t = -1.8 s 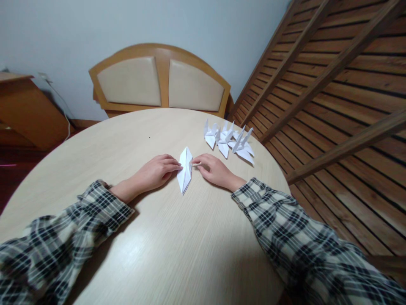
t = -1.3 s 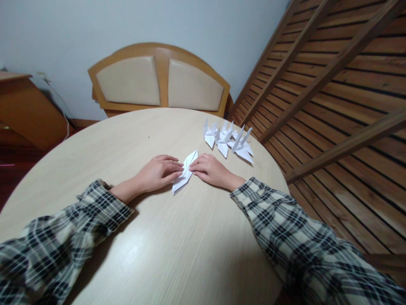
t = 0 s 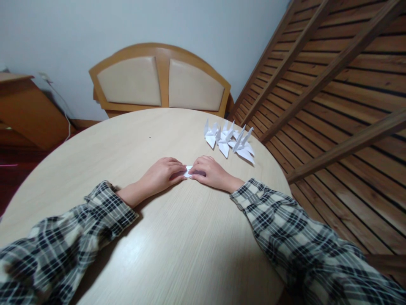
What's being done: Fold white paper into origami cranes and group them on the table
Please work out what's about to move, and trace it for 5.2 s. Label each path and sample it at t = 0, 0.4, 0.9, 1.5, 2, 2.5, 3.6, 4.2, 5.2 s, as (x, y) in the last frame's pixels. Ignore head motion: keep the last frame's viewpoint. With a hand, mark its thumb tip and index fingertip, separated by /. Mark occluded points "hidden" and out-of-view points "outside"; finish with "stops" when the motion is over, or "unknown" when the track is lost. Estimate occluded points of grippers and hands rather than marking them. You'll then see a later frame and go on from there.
left hand: (187, 177)/(189, 172) (186, 177)/(186, 173) (186, 175)/(186, 173) (183, 171)/(183, 172) (180, 168)/(182, 169) (185, 168)/(182, 170) stops
right hand: (190, 176)/(190, 175) (190, 176)/(192, 176) (189, 176)/(190, 175) (189, 170)/(190, 173) (189, 166)/(190, 169) (187, 167)/(189, 168) (189, 168)/(189, 166) (188, 169)/(188, 166) (189, 167)/(192, 171)

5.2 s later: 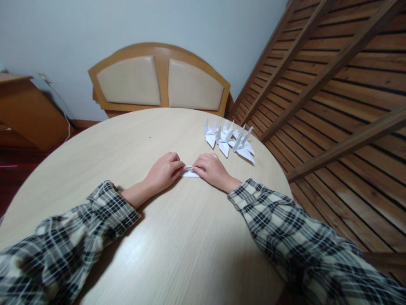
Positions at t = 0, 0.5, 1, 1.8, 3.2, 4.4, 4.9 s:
partly folded white origami paper: (188, 172) (189, 172) (185, 162) (185, 171) (182, 173) (184, 173) (185, 170)
left hand: (185, 168)/(183, 172) (186, 169)/(183, 172) (187, 159)/(185, 165) (194, 170)/(195, 171) (192, 173)/(194, 177) (191, 167)/(188, 177) (190, 167)/(185, 178)
right hand: (190, 167)/(193, 171) (190, 166)/(191, 168) (194, 166)/(188, 155) (192, 166)/(191, 166) (192, 167)/(181, 160) (197, 164)/(188, 161) (202, 159)/(194, 158)

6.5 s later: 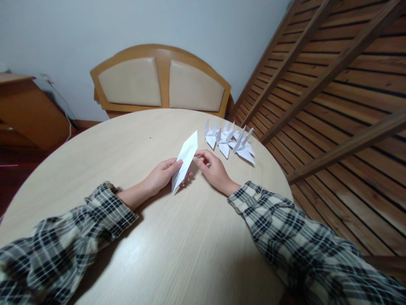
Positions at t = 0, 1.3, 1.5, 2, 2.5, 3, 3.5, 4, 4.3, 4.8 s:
left hand: (186, 163)/(189, 168) (188, 169)/(188, 172) (187, 169)/(187, 172) (186, 172)/(186, 171) (188, 168)/(188, 170) stops
right hand: (193, 159)/(194, 158) (191, 167)/(181, 163) (192, 168)/(178, 163) (192, 171)/(178, 165) (190, 173)/(179, 165) (194, 162)/(193, 156) (188, 163)/(193, 170) (187, 165)/(189, 171) (188, 166)/(192, 174) (188, 165)/(194, 175)

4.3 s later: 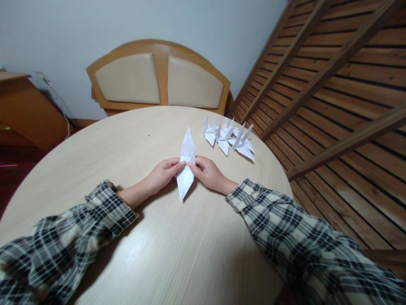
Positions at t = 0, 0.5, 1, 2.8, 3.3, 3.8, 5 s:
partly folded white origami paper: (187, 164) (187, 165) (186, 159) (185, 153) (185, 152) (190, 148) (184, 166)
left hand: (189, 164)/(188, 171) (189, 165)/(186, 173) (188, 161)/(184, 167) (185, 160)/(182, 163) (185, 158)/(183, 163) (184, 157)/(181, 156) (183, 161)/(184, 165)
right hand: (187, 164)/(192, 172) (188, 163)/(194, 172) (188, 161)/(195, 168) (213, 184)/(202, 192) (194, 145)/(195, 150) (189, 153)/(194, 155) (192, 167)/(189, 168)

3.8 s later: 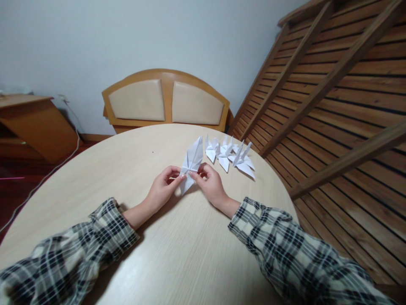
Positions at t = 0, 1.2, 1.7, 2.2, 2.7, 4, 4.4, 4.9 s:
partly folded white origami paper: (191, 167) (185, 184) (186, 172) (186, 170) (187, 171) (186, 170) (188, 173) (189, 179)
left hand: (185, 176)/(182, 174) (184, 179)/(185, 183) (186, 182)/(187, 184) (186, 180)/(188, 184) (187, 180)/(187, 186) (187, 179)/(187, 185) (188, 181)/(184, 188) (189, 186)/(185, 193)
right hand: (190, 172)/(194, 174) (193, 185)/(189, 186) (194, 184)/(191, 186) (190, 180)/(193, 182) (188, 178)/(196, 179) (188, 180)/(195, 181) (188, 180)/(192, 172) (191, 177)/(194, 181)

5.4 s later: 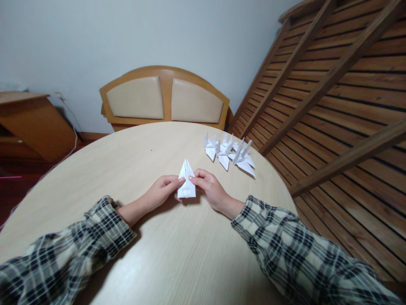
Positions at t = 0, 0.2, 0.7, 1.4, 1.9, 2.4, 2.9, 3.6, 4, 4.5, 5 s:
partly folded white origami paper: (187, 181) (186, 184) (189, 195) (194, 192) (195, 184) (183, 164) (183, 164) (186, 166) stops
left hand: (188, 180)/(183, 195) (189, 182)/(182, 198) (192, 192)/(180, 206) (192, 197)/(185, 207) (191, 187)/(185, 198) (182, 170)/(181, 178) (184, 174)/(182, 181) (183, 177)/(179, 175) (179, 173)/(182, 179) (185, 178)/(182, 180) (184, 179)/(181, 181)
right hand: (188, 178)/(194, 182) (186, 180)/(188, 183) (189, 175)/(190, 190) (197, 168)/(200, 183) (203, 163)/(202, 175) (188, 176)/(192, 173) (189, 177)/(192, 175) (187, 180)/(193, 180) stops

